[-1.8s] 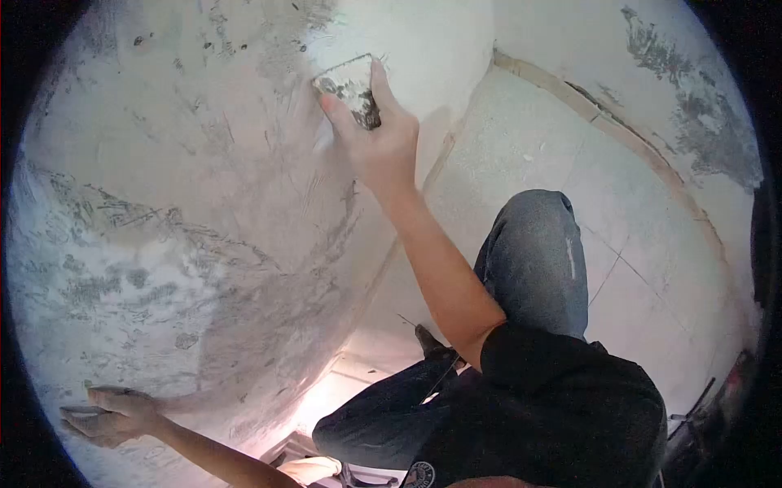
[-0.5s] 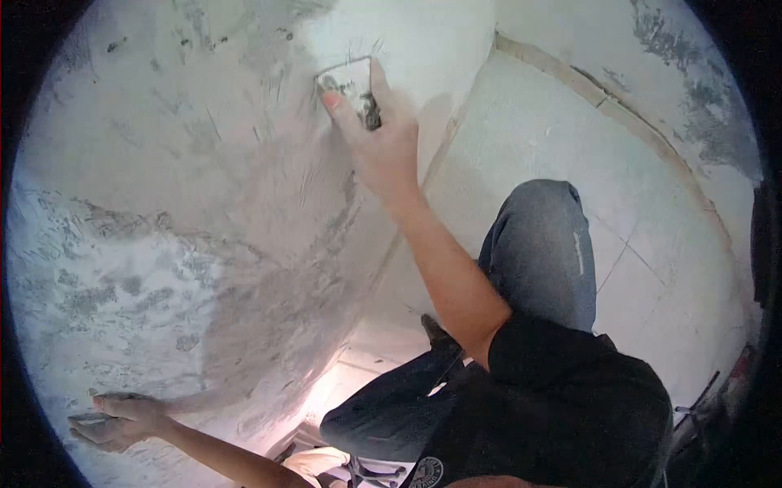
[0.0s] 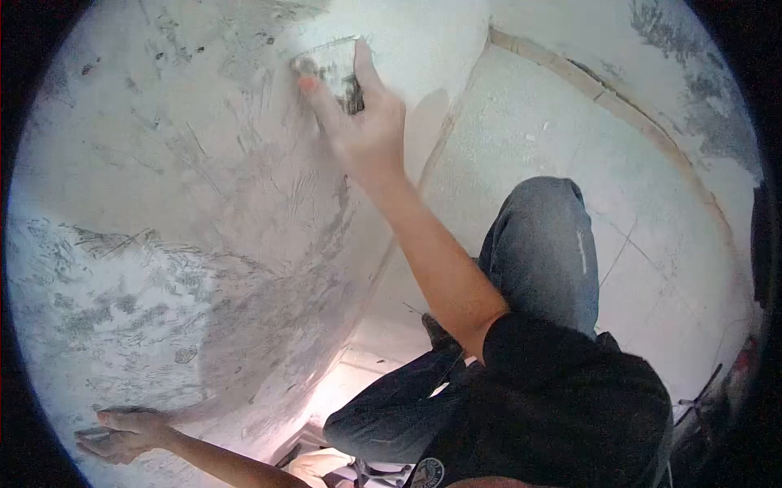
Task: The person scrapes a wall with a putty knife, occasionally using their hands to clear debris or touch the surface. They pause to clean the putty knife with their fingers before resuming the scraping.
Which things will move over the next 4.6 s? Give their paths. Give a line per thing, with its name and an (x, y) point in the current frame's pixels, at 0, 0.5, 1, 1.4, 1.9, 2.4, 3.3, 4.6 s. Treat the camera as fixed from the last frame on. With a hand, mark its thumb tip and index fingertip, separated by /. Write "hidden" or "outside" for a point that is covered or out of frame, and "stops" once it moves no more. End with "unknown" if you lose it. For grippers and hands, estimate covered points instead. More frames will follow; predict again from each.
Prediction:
metal putty knife: (335, 73) (329, 84) (343, 77) (335, 271) (350, 332) (354, 359) (343, 344) (356, 174)
right hand: (307, 86)/(366, 52) (297, 103)/(357, 61) (317, 93)/(360, 64) (322, 269)/(322, 249) (342, 331)/(351, 333) (343, 360)/(356, 356) (360, 342)/(348, 323) (361, 190)/(369, 159)

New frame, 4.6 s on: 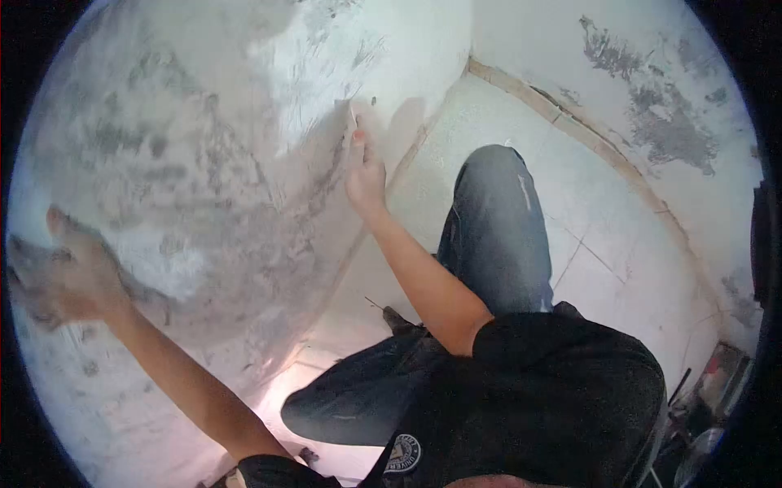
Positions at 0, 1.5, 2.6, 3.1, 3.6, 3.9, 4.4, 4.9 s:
metal putty knife: (354, 127) (346, 120) (352, 116) (352, 115) (354, 108) (353, 109) (364, 97) (369, 100)
left hand: (60, 211)/(24, 252) (47, 237)/(29, 263) (45, 228)/(23, 256) unknown
right hand: (359, 133)/(364, 122) (337, 125)/(357, 112) (342, 121)/(368, 109) (341, 116)/(364, 104) (344, 109)/(369, 94) (341, 114)/(368, 99) (357, 99)/(376, 90) (363, 104)/(375, 97)

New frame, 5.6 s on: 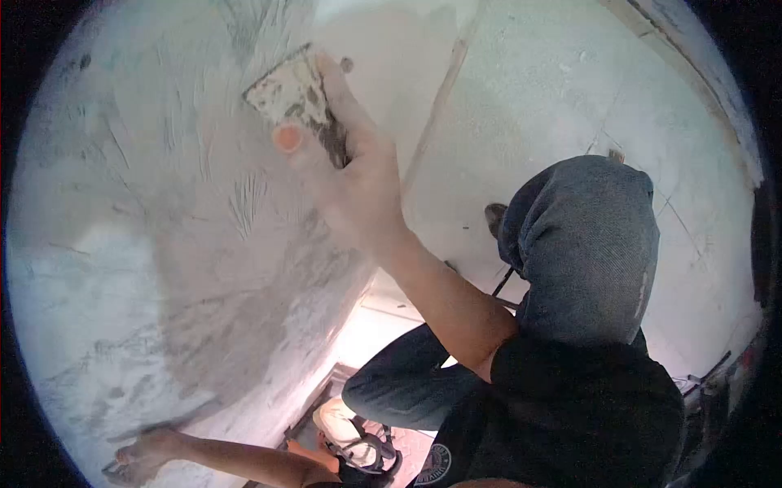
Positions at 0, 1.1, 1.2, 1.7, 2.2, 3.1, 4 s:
metal putty knife: (301, 100) (285, 274) (303, 292) (357, 255) (337, 310) (350, 333) (337, 340)
left hand: (115, 454)/(108, 467) (116, 401)/(105, 410) (110, 418)/(91, 434) (130, 404)/(108, 437) (348, 349)/(322, 325) (318, 354)/(330, 319) (313, 354)/(317, 325)
right hand: (274, 150)/(328, 72) (281, 295)/(301, 236) (301, 311)/(317, 260) (348, 271)/(362, 244) (334, 327)/(333, 294) (358, 376)/(329, 358) (372, 404)/(338, 379)

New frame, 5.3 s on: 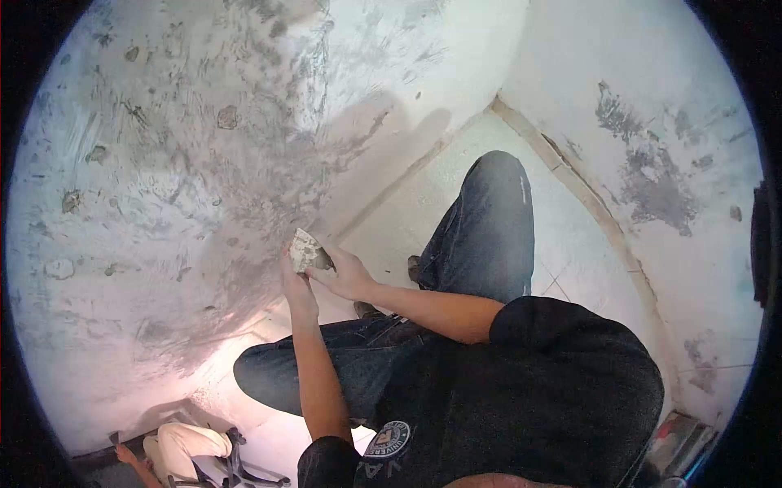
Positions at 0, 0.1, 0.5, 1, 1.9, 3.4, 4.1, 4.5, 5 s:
metal putty knife: (310, 254) (309, 251) (435, 87) (437, 56) (437, 48) (436, 52) (442, 49) (444, 54) (436, 64)
left hand: (285, 255)/(296, 241) (287, 254)/(297, 241) (208, 272)/(200, 259) (208, 268)/(187, 266) (222, 261)/(188, 265) (220, 250)/(196, 257) (224, 247)/(204, 252) (223, 244)/(215, 246) (225, 242)/(216, 246)
right hand: (312, 270)/(316, 234) (310, 266)/(314, 229) (431, 89)/(446, 84) (439, 58)/(442, 59) (437, 54)/(452, 43) (440, 54)/(449, 50) (445, 53)/(452, 50) (444, 60)/(444, 60) (438, 68)/(445, 68)

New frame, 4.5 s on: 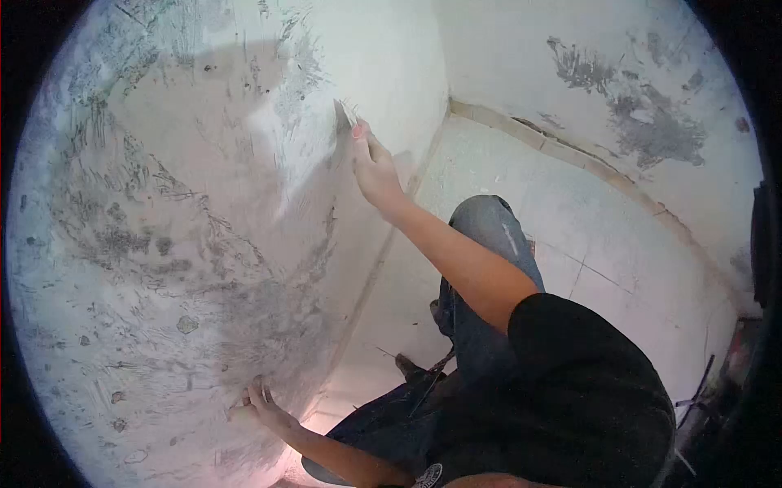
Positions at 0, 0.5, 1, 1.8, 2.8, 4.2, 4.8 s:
metal putty knife: (352, 121) (350, 137) (353, 125) (352, 131) (352, 132) (346, 189) hidden
left hand: (249, 388)/(244, 386) (250, 384)/(245, 385) (251, 385)/(242, 390) (253, 388)/(248, 386) (253, 388)/(250, 381) (349, 350)/(354, 351) (326, 434)/(390, 413)
right hand: (353, 134)/(359, 123) (351, 146)/(365, 130) (353, 134)/(366, 122) (349, 144)/(367, 128) (352, 141)/(366, 133) (332, 209)/(311, 165) outside

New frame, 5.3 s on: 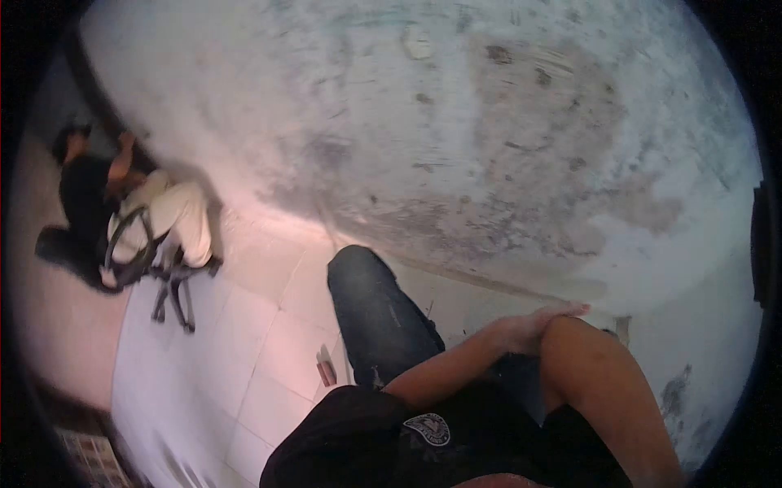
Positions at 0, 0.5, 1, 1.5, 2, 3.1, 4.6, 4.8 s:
metal putty knife: hidden hidden hidden hidden hidden hidden (579, 215) (549, 224)
left hand: (583, 306)/(591, 334) (573, 317)/(575, 345) (573, 313)/(574, 343) (560, 313)/(561, 346) (567, 318)/(565, 347) (545, 342)/(519, 355) (529, 282)/(501, 209) (517, 275)/(503, 220)
right hand: (695, 337)/(711, 292) (701, 425)/(725, 393) unknown

